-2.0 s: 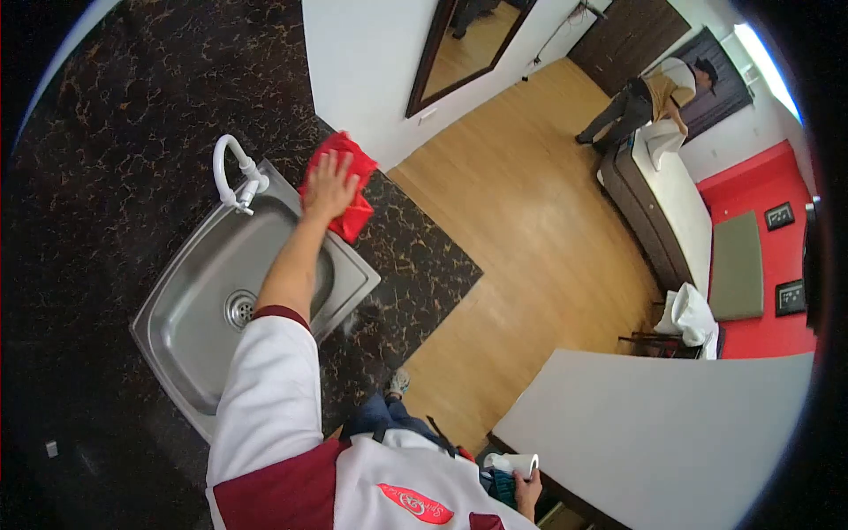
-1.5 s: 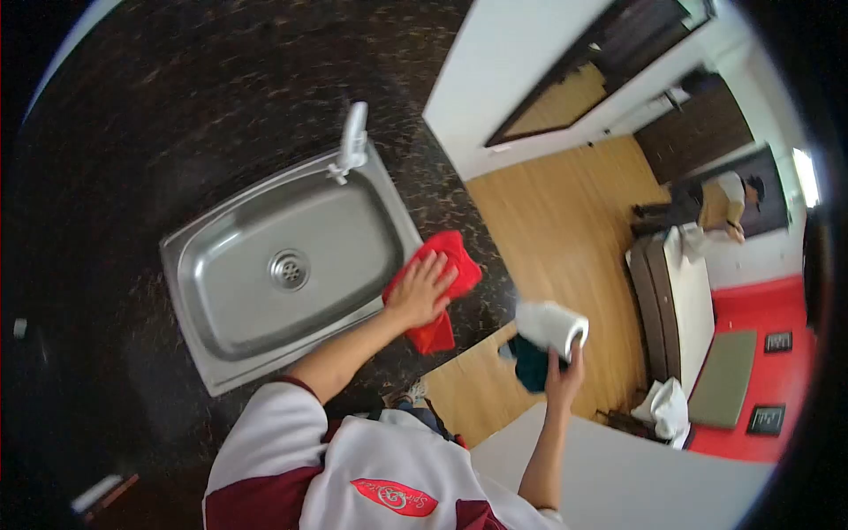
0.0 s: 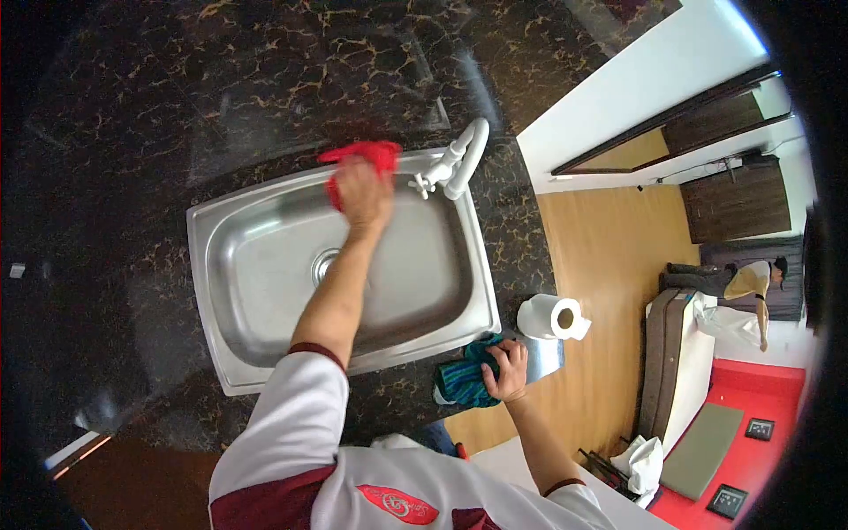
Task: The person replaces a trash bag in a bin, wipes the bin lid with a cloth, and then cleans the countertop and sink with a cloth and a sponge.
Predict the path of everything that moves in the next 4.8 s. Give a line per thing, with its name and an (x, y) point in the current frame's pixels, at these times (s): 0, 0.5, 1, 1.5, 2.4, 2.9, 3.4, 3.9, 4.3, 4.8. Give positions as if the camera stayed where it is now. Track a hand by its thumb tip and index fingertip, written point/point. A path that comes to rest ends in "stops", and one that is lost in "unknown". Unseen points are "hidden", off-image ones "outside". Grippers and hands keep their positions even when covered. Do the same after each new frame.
red cloth: (360, 167) (238, 217) (422, 232) (422, 285) (427, 266) (331, 304) (284, 235) (423, 302) (259, 323) (395, 222)
left hand: (387, 174)/(363, 160) (245, 216)/(218, 201) (444, 257)/(440, 233) (419, 310)/(430, 294) (426, 288)/(425, 275) (332, 334)/(324, 325) (279, 262)/(286, 249) (437, 307)/(430, 296) (277, 346)/(269, 339) (404, 244)/(409, 227)

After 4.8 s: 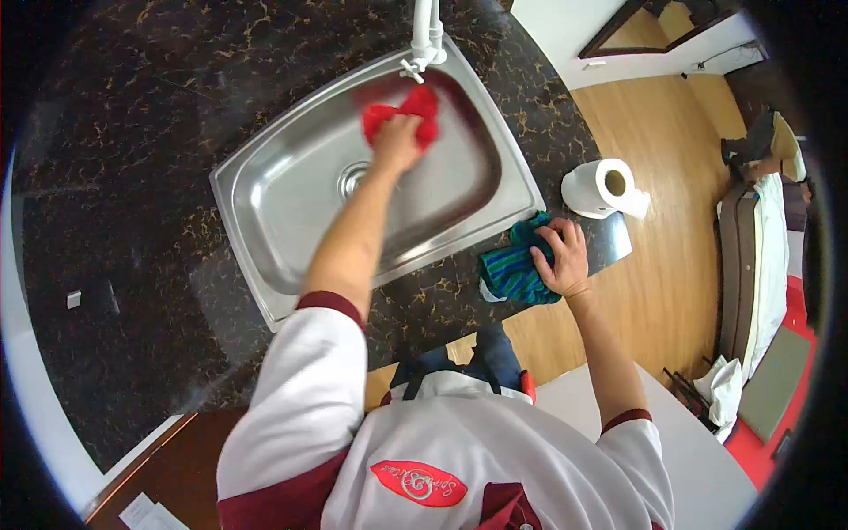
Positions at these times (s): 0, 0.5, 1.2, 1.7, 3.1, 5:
red cloth: (403, 119) (329, 173) (341, 201) (342, 196) (286, 193) (518, 3)
left hand: (419, 139)/(420, 121) (335, 199)/(350, 184) (374, 203)/(360, 198) (341, 189)/(336, 173) (304, 210)/(295, 191) (432, 250)/(404, 240)
right hand: (537, 251)/(543, 232) (539, 252)/(544, 233) (543, 251)/(550, 233) (543, 250)/(550, 232) (540, 249)/(546, 229) (508, 8)/outside

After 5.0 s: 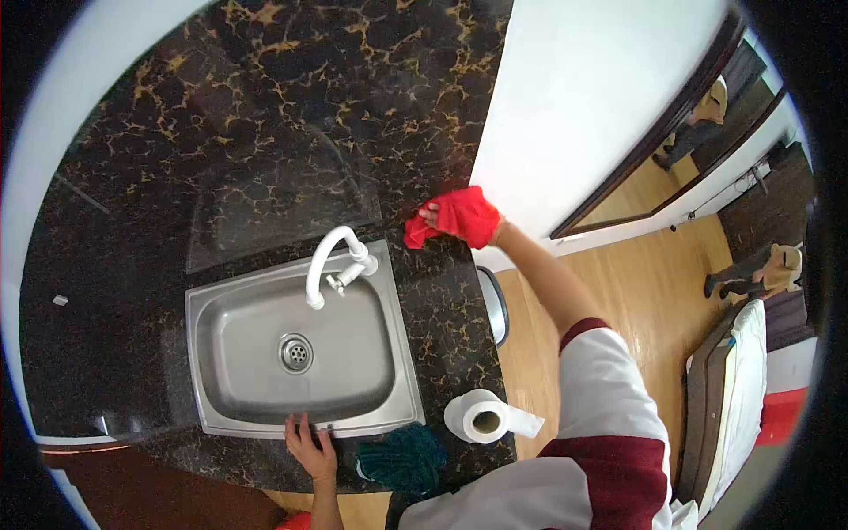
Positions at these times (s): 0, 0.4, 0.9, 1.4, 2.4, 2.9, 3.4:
red cloth: (457, 217) (404, 145) (348, 65) (343, 191) (299, 261) (205, 296) (233, 285)
left hand: (323, 430)/(304, 416) (327, 431)/(306, 416) (328, 432)/(304, 418) (280, 450)/(271, 430) (190, 462)/(190, 453) (188, 471)/(190, 462) (238, 521)/(241, 518)
right hand: (447, 222)/(424, 210) (386, 185)/(356, 169) (380, 75)/(325, 72) (343, 211)/(341, 181) (269, 262)/(276, 264) (201, 309)/(188, 293) (225, 286)/(220, 271)

